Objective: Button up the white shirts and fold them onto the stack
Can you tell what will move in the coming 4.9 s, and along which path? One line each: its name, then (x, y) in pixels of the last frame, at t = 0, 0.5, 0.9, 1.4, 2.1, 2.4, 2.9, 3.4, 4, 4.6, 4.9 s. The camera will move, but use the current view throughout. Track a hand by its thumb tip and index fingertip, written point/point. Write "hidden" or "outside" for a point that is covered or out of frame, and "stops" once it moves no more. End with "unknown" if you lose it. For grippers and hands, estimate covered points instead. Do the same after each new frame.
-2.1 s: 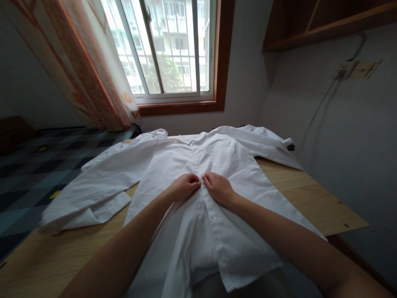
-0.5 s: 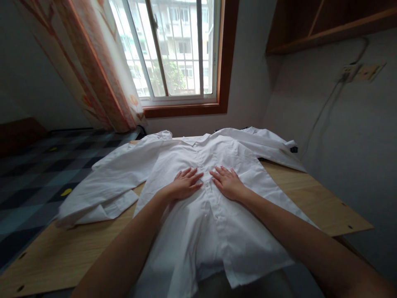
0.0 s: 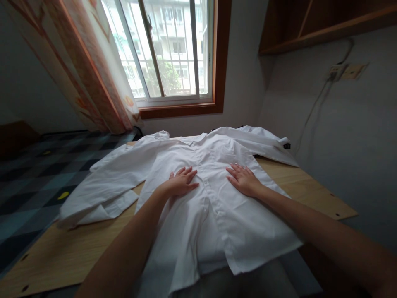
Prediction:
left hand: (199, 184)/(197, 171) (196, 194)/(202, 184) (188, 205)/(194, 191) (198, 199)/(192, 209) (208, 214)/(209, 212) (205, 213)/(203, 213) (204, 214)/(197, 217) (213, 212)/(204, 220) (217, 210)/(209, 218) (217, 212)/(210, 219) (217, 212)/(210, 221)
right hand: (229, 178)/(227, 169) (206, 187)/(201, 178) (222, 189)/(217, 178) (219, 195)/(219, 193) (220, 219)/(222, 223) (223, 219)/(221, 221) (217, 215)/(223, 219) (214, 209)/(221, 214) (213, 209)/(219, 216) (214, 210)/(221, 219) (214, 214)/(220, 221)

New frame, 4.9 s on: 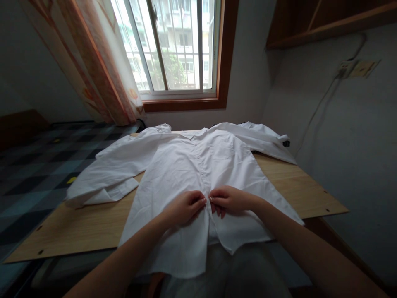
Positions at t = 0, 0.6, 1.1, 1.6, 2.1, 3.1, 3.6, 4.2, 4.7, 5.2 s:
white button-up shirt: (202, 171) (201, 170) (201, 171) (201, 171) (201, 172) (198, 173) (198, 173) (201, 174) (200, 175) (202, 184)
left hand: (210, 200)/(203, 209) (207, 195)/(202, 207) (209, 197)/(201, 204) (207, 197)/(199, 204) (201, 223)/(207, 212) (206, 261)/(206, 263) (169, 209)/(172, 199) (141, 193)/(140, 190) (138, 188)/(135, 194) (131, 207)/(130, 203)
right hand: (207, 203)/(212, 209) (205, 201)/(208, 207) (204, 203)/(207, 207) (204, 195)/(208, 205) (203, 195)/(210, 208) (239, 242)/(219, 221) (249, 247)/(238, 253) (255, 163)/(255, 165) (255, 161)/(258, 166) (266, 178)/(268, 177)

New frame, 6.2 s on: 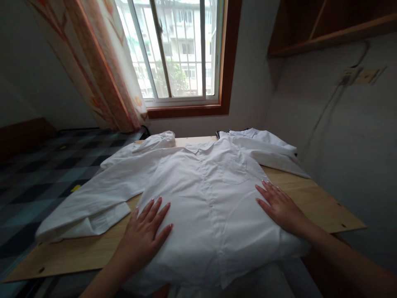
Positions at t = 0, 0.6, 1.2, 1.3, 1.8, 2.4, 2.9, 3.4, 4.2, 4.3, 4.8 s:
left hand: (169, 225)/(170, 205) (205, 207)/(204, 190) (209, 185)/(204, 173) (207, 179)/(204, 171) (200, 166)/(196, 159) (193, 162)/(193, 157) (200, 158)/(199, 154) (193, 158)/(190, 153) (177, 159)/(178, 157) (179, 161)/(179, 161) (172, 166)/(168, 161)
right hand: (257, 201)/(255, 187) (228, 199)/(223, 186) (211, 172)/(209, 166) (209, 171)/(207, 165) (206, 164)/(208, 158) (210, 158)/(210, 158) (206, 159)/(208, 162) (207, 158)/(209, 153) (228, 150)/(231, 147) (228, 150)/(231, 147) (231, 151)/(230, 148)

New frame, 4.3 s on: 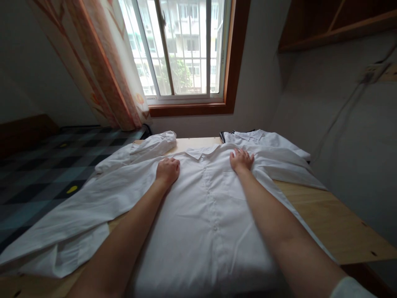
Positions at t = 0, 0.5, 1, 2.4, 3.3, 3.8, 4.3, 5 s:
white button-up shirt: (212, 204) (212, 205) (212, 206) (211, 214) (207, 203) (221, 223) (237, 233) (279, 250)
left hand: (179, 165)/(179, 164) (171, 170)/(168, 164) (176, 171)/(168, 164) (198, 224)/(196, 200) (142, 164)/(139, 163) (213, 204)/(207, 207) (241, 207)/(244, 213) (246, 186)/(259, 192)
right hand: (233, 153)/(236, 150) (237, 155)/(235, 152) (207, 179)/(208, 170) (208, 205)/(207, 189) (211, 206)/(208, 192) (223, 173)/(214, 173) unknown

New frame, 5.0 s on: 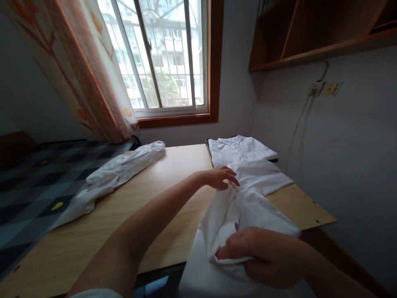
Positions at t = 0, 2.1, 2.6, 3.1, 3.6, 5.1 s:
white button-up shirt: (242, 220) (223, 218) (246, 269) (202, 241) (198, 204) (193, 206)
right hand: (252, 271)/(213, 265) (314, 131)/(306, 119) (312, 182)/(296, 178) (279, 167)/(269, 167) (227, 140)/(227, 140) (191, 169)/(196, 163)

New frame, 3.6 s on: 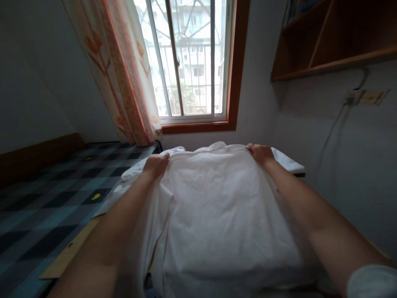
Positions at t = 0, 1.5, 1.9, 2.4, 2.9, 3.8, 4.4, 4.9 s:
left hand: (168, 161)/(167, 159) (197, 175)/(192, 170) (201, 176)/(200, 171) (208, 175)/(204, 169) (198, 179)/(196, 174) (185, 184)/(183, 179) (194, 179)/(186, 175) (192, 179)/(186, 176)
right hand: (249, 149)/(249, 148) (210, 175)/(215, 169) (210, 173)/(215, 167) (215, 184)/(219, 177) (218, 185)/(220, 177) (239, 182)/(240, 180) (261, 175)/(260, 176) (212, 181)/(210, 176)

